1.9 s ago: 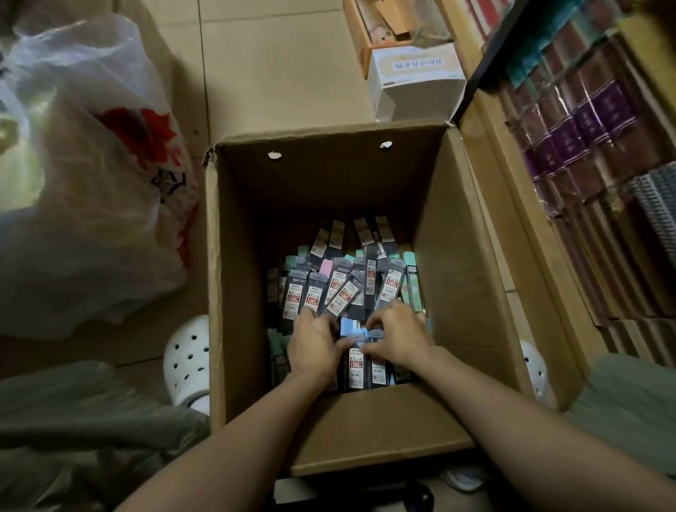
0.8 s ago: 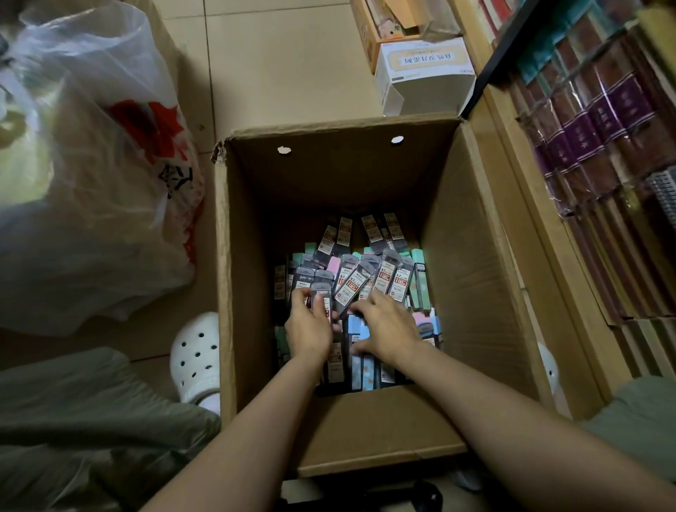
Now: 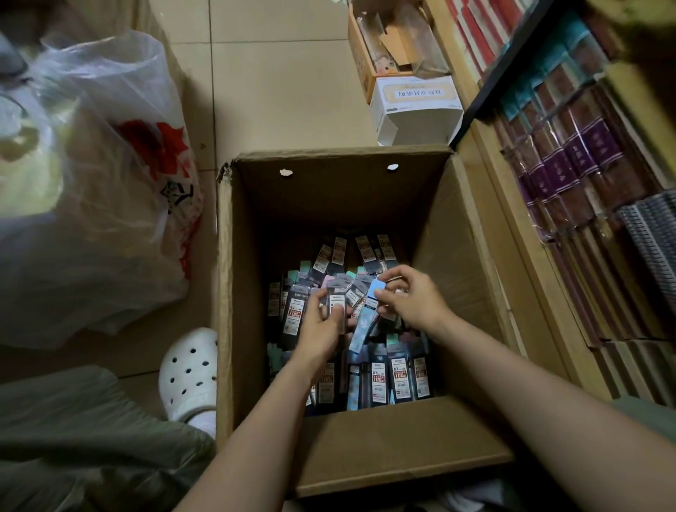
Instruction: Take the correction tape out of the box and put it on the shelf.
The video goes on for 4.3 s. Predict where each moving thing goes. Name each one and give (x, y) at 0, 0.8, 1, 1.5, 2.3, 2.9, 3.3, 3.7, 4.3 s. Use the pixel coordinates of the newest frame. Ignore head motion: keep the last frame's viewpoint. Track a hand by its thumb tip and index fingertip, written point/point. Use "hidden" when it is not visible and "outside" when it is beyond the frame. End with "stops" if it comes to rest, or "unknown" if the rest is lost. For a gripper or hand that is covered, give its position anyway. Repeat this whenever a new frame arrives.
black refill case with white label: (337, 306) (316, 307) (322, 303) (556, 160) outside outside outside outside outside
slim blue refill case: (367, 315) (333, 313) (339, 310) (545, 199) outside outside outside outside hidden
slim blue refill case: (354, 384) (354, 374) (355, 377) outside hidden hidden outside outside outside
left hand: (342, 304)/(335, 286) (336, 314)/(322, 301) (342, 314)/(332, 303) (552, 216)/(554, 206) outside outside outside outside outside
right hand: (377, 294)/(379, 284) (349, 367)/(352, 339) (354, 363)/(356, 348) (643, 178)/outside unknown

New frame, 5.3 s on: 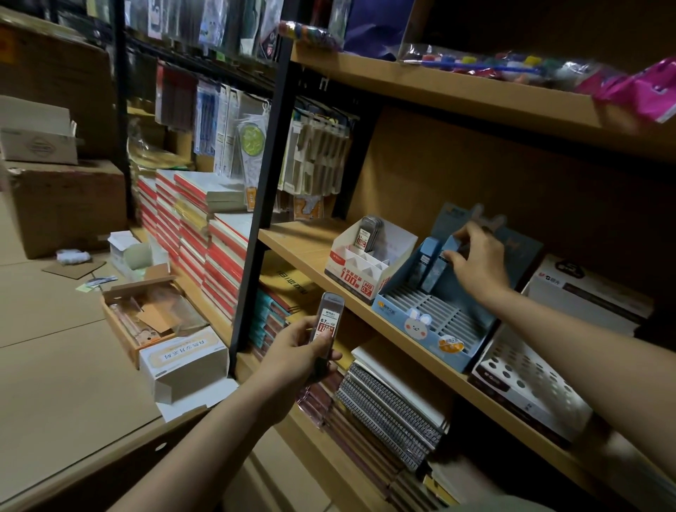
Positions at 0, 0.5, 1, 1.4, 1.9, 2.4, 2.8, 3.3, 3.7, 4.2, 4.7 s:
black refill case with white label: (326, 325) (333, 317) (397, 263) (388, 258) (404, 216) (387, 239) (383, 246) stops
left hand: (329, 331)/(333, 317) (336, 323)/(341, 310) (399, 271)/(405, 261) (390, 264)/(393, 251) (382, 275)/(330, 227) (388, 280)/(334, 233) (386, 282)/(335, 235) (298, 378)/(301, 362) outside outside outside
right hand: (448, 252)/(454, 240) (441, 261)/(446, 251) (440, 260)/(444, 242) (405, 223)/(395, 222) (414, 197)/(418, 197) (391, 223)/(395, 220) (389, 229)/(393, 227) (330, 308)/(326, 307) outside outside outside

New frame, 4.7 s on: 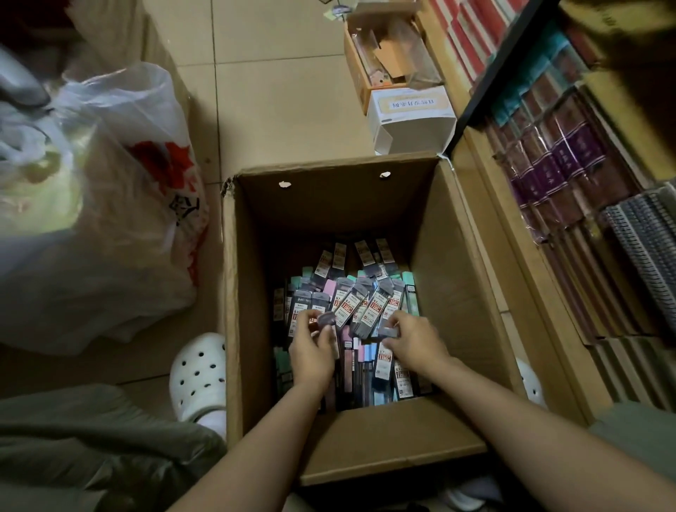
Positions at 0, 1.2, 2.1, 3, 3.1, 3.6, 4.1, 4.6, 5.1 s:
black refill case with white label: (328, 338) (310, 319) outside outside outside outside outside outside outside
black refill case with white label: (384, 359) (323, 318) hidden outside outside outside outside hidden hidden
slim pink refill case: (348, 362) (347, 368) outside outside outside outside outside outside outside
left hand: (326, 326)/(325, 315) (326, 321)/(304, 301) outside outside outside outside outside unknown
right hand: (383, 339)/(385, 329) (343, 370)/(344, 329) unknown

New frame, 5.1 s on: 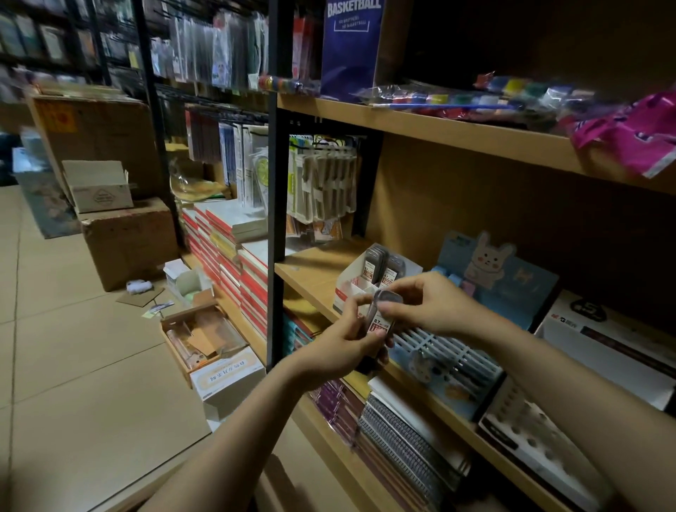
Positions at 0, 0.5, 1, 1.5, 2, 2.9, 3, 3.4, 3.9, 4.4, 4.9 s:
black refill case with white label: (373, 317) (400, 259) (391, 271) (389, 273) hidden hidden hidden hidden hidden hidden hidden
black refill case with white label: (381, 321) (396, 264) (387, 275) (385, 278) (374, 300) stops
left hand: (382, 330)/(379, 292) (396, 317)/(337, 260) (390, 317)/(341, 271) (395, 318)/(339, 269) outside outside outside outside outside outside outside
right hand: (378, 304)/(372, 296) (399, 241)/(410, 236) (384, 257)/(390, 248) (391, 256)/(396, 243) outside outside outside outside outside outside outside/(236, 504)

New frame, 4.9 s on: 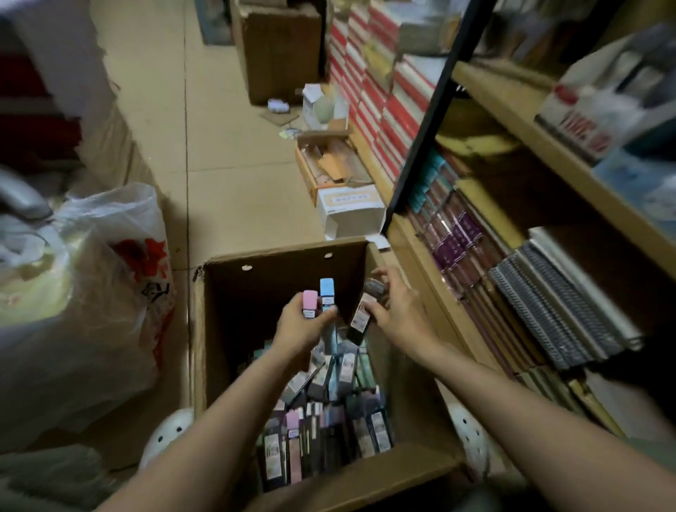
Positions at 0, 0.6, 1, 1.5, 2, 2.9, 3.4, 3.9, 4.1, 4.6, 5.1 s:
slim pink refill case: (309, 310) (483, 189) (490, 138) (471, 147) (486, 147) (545, 194) (557, 170) (564, 169) (577, 158) outside outside
slim blue refill case: (328, 307) (511, 197) (524, 142) (499, 154) (517, 154) outside outside outside stops
black refill case with white label: (362, 314) outside outside (654, 66) (644, 80) stops
left hand: (334, 310)/(325, 305) (530, 192)/(523, 182) (533, 127)/(534, 120) (507, 137)/(504, 140) (527, 136)/(522, 137) (560, 195)/(574, 176) (560, 178)/(575, 156) (563, 186)/(574, 163) (574, 174)/(592, 146) (644, 218)/(666, 169) (647, 236)/outside
right hand: (364, 301)/(368, 277) outside outside (666, 48)/outside outside outside outside outside outside outside outside

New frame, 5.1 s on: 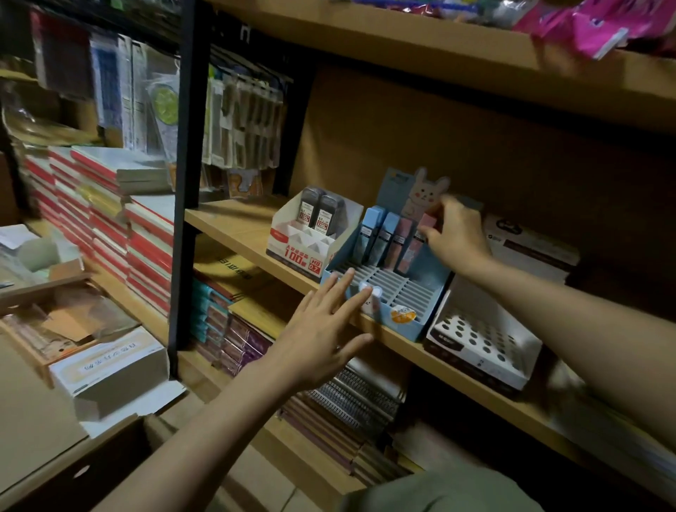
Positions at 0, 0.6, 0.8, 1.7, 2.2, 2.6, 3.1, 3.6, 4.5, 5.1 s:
black refill case with white label: hidden hidden hidden outside outside outside outside outside (313, 282) (317, 271)
slim blue refill case: hidden hidden hidden outside outside outside outside (241, 496) (409, 220) (386, 232)
left hand: (369, 333)/(371, 279) (366, 333)/(366, 281) (373, 342)/(377, 282) outside outside outside outside outside/(158, 469) (320, 285)/(315, 258) (320, 272)/(315, 246)
right hand: (422, 227)/(424, 210) (422, 238)/(421, 227) (416, 234)/(418, 209) outside outside outside outside (235, 465)/(244, 423) (411, 208)/(419, 198) (387, 225)/(393, 213)

